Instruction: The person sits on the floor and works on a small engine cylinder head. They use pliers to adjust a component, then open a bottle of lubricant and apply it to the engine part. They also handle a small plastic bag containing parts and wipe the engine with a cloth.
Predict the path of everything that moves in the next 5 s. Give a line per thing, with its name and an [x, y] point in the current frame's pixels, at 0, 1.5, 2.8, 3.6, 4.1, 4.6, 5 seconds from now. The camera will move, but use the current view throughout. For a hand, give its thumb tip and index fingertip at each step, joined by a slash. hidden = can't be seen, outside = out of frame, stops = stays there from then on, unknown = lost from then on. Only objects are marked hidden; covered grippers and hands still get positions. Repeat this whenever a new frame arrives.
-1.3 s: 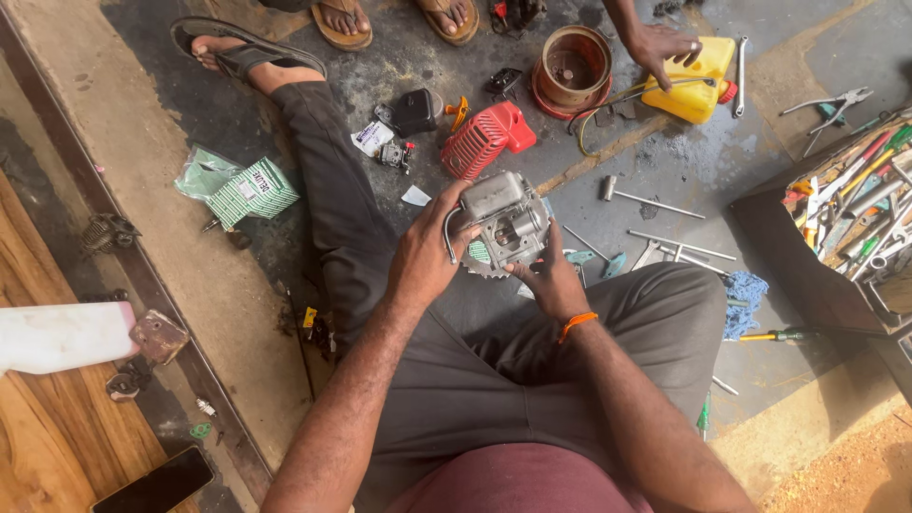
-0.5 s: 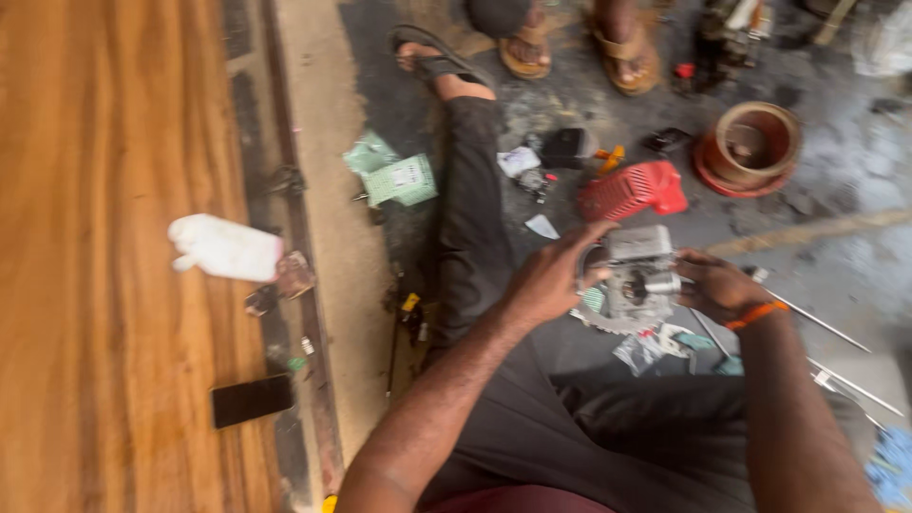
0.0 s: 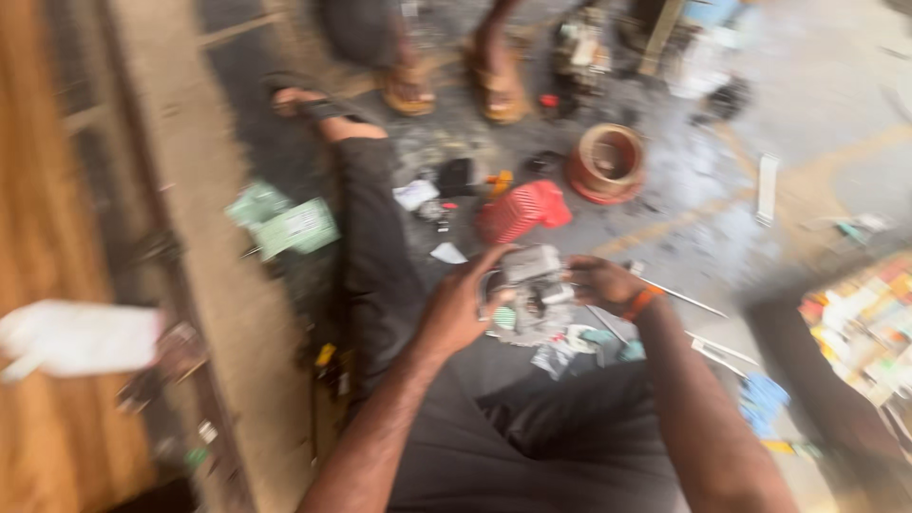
small silver engine block: [530, 289] [526, 275] [531, 281] [535, 288] [540, 297] [544, 310] [545, 293]
left hand: [511, 297]/[510, 243] [508, 281]/[509, 226] [511, 285]/[514, 232] [515, 287]/[524, 240] [521, 304]/[526, 255] [528, 310]/[514, 252] [534, 310]/[509, 241]
right hand: [577, 292]/[562, 274] [554, 276]/[547, 266] [564, 285]/[549, 271] [565, 289]/[546, 265] [573, 277]/[567, 253] [514, 347]/[566, 316] [530, 325]/[573, 298]

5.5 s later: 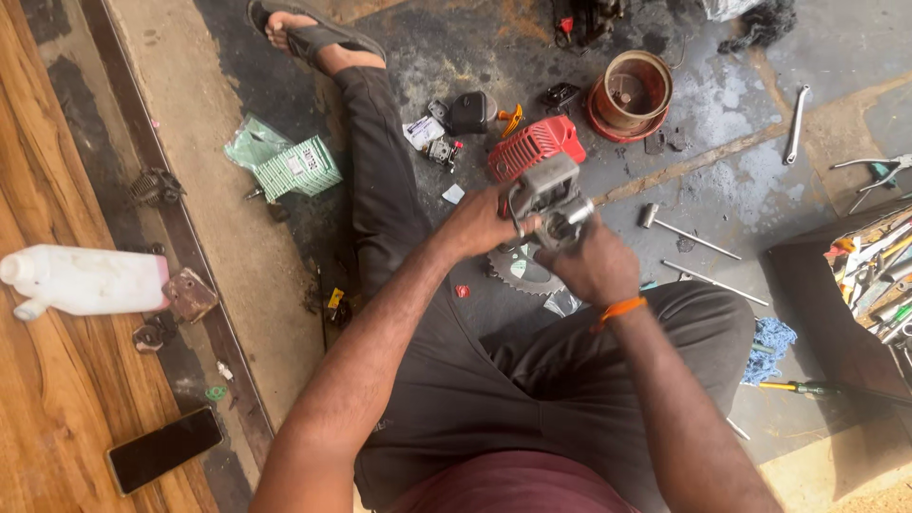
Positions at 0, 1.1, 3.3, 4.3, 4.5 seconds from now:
small silver engine block: [544, 202] [566, 228] stops
grey plastic oil bottle: hidden hidden [366, 189] [455, 196] [455, 196]
red bottle cap: hidden hidden [343, 159] [442, 173] [442, 173]
finned silver engine cylinder: hidden hidden outside [867, 217] [670, 203]
left hand: [537, 224]/[527, 185] [437, 285]/[372, 236] [408, 185]/[329, 168] [430, 267]/[377, 229] [417, 332]/[351, 301]
right hand: [536, 255]/[580, 225] [692, 333]/[768, 321] outside [718, 274]/[745, 238] [612, 230]/[646, 204]

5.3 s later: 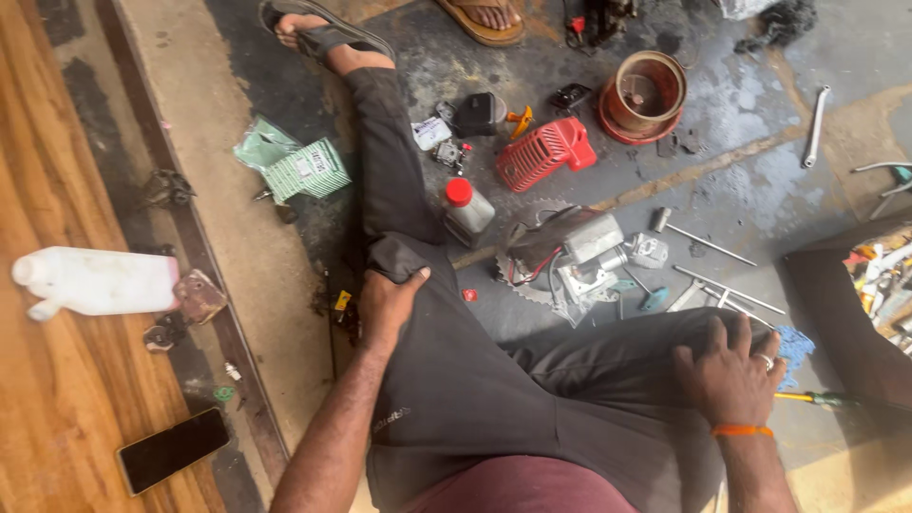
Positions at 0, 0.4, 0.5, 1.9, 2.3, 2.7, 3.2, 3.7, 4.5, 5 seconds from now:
grey plastic oil bottle: [467, 212] [473, 219] [478, 215] [531, 354] [517, 367] [464, 380] [436, 393] [474, 331] [487, 286] [454, 257]
red bottle cap: [457, 191] [467, 198] [469, 194] [599, 323] [582, 331] [526, 340] [477, 379] [549, 314] [539, 382] [539, 382]
left hand: [425, 273]/[383, 276] [496, 238]/[429, 198] [504, 231]/[433, 191] [521, 446]/[563, 275] [502, 460]/[551, 293] [440, 441]/[499, 313] [459, 441]/[420, 363] [476, 380]/[439, 307] [489, 337]/[462, 251] [458, 311]/[416, 236]
right hand: [676, 350]/[717, 315] [603, 382]/[614, 339] [600, 401]/[610, 356] [624, 383]/[587, 322] [638, 468]/[569, 355] [528, 400]/[529, 337] [467, 439]/[460, 378] [546, 402]/[539, 298] [585, 354]/[576, 330] [587, 331]/[599, 323]

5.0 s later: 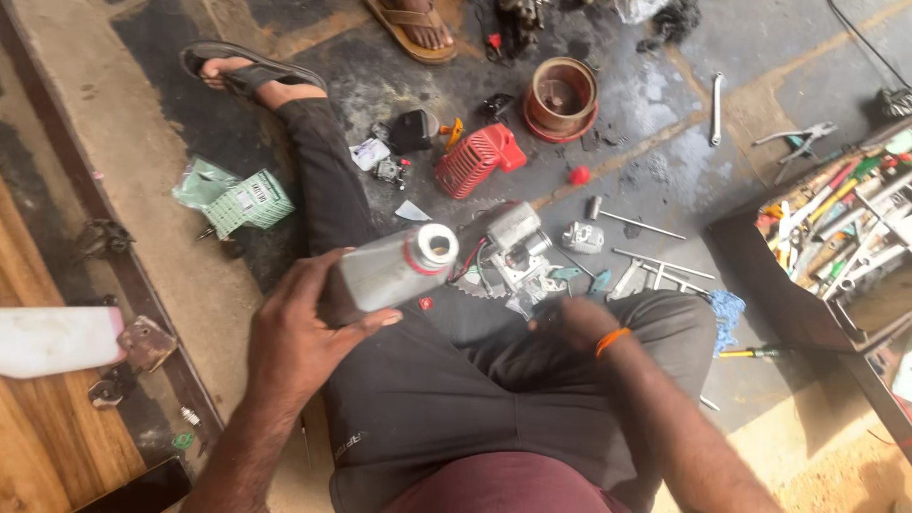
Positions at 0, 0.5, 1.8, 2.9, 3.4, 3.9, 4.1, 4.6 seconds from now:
grey plastic oil bottle: [388, 272] [310, 265] [355, 251] [379, 294] [443, 310] [429, 292] [429, 291] [419, 281]
red bottle cap: [580, 177] [580, 177] [533, 316] [521, 287] [543, 311] [557, 317] [558, 320] [548, 318]
left hand: [394, 322]/[342, 255] [336, 326]/[313, 269] [383, 294]/[324, 238] [403, 333]/[351, 266] [448, 340]/[433, 259] [434, 326]/[436, 246] [431, 324]/[438, 246] [424, 315]/[439, 238]
right hand: [537, 327]/[548, 318] [631, 183]/[668, 157] [536, 293]/[539, 297] [523, 289]/[531, 272] [533, 312]/[542, 263] [527, 319]/[532, 272] [525, 318]/[529, 271] [517, 314]/[524, 268]

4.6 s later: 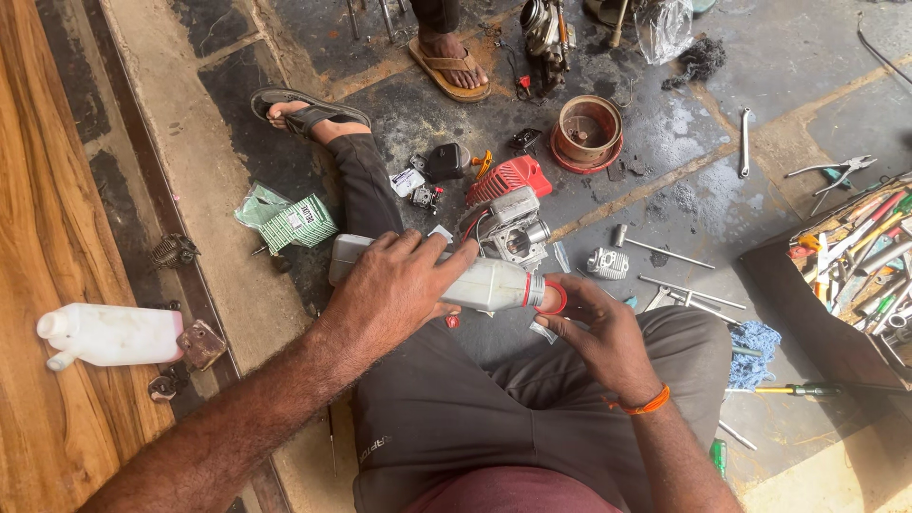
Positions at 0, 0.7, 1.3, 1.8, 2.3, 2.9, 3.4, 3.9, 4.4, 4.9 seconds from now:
grey plastic oil bottle: [445, 275] [443, 270] [430, 269] [401, 281] [240, 264] [285, 255] [291, 264] stops
red bottle cap: [551, 296] [546, 295] [542, 291] [546, 292] [604, 281] [634, 273] [592, 239] [554, 229] stops
left hand: [450, 316]/[466, 243] [447, 312]/[464, 239] [438, 309]/[455, 236] [426, 317]/[405, 246] [276, 265]/[238, 263] [320, 261]/[288, 259] [382, 319]/[342, 315] [433, 338]/[369, 323] stops
right hand: [541, 323]/[549, 280] [536, 321]/[543, 279] [532, 317]/[540, 275] [531, 321]/[537, 276] [585, 307]/[601, 262] [615, 294]/[634, 252] [572, 262]/[591, 219] [542, 255]/[547, 211] [537, 253]/[541, 208] [536, 254]/[540, 211]

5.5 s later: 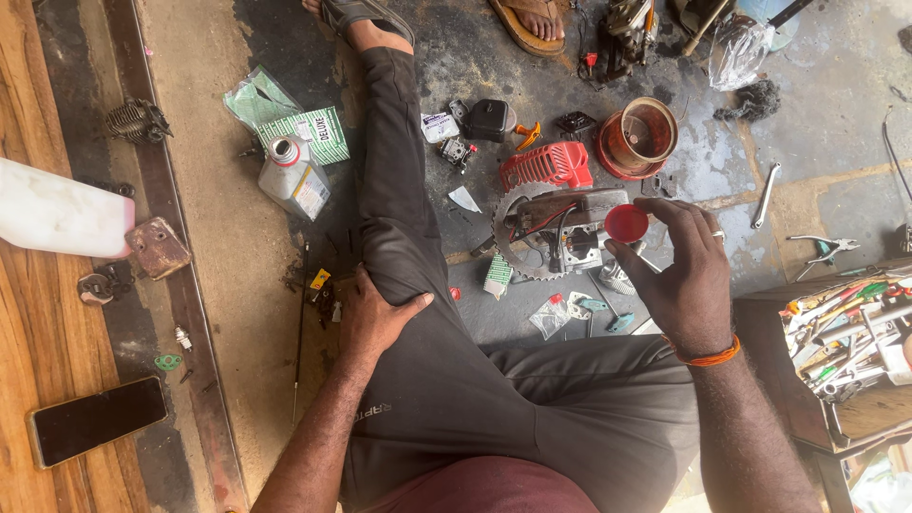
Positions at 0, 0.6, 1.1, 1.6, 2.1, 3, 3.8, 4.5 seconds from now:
red bottle cap: [626, 224] [674, 223] [662, 234] [586, 289] [529, 297] [517, 300] stops
left hand: [429, 300]/[358, 267] [427, 300]/[357, 267] [426, 300]/[354, 267] [423, 299]/[350, 265] [420, 300]/[346, 266] [410, 299]/[332, 263] [404, 295]/[326, 263] [548, 327]/[552, 332]
right hand: [608, 249]/[641, 204] [648, 250]/[687, 205] [639, 257]/[678, 218] [573, 303]/[592, 280] [525, 316]/[547, 280] [566, 292]/[559, 285] [591, 283]/[596, 276] [631, 349]/[645, 349]

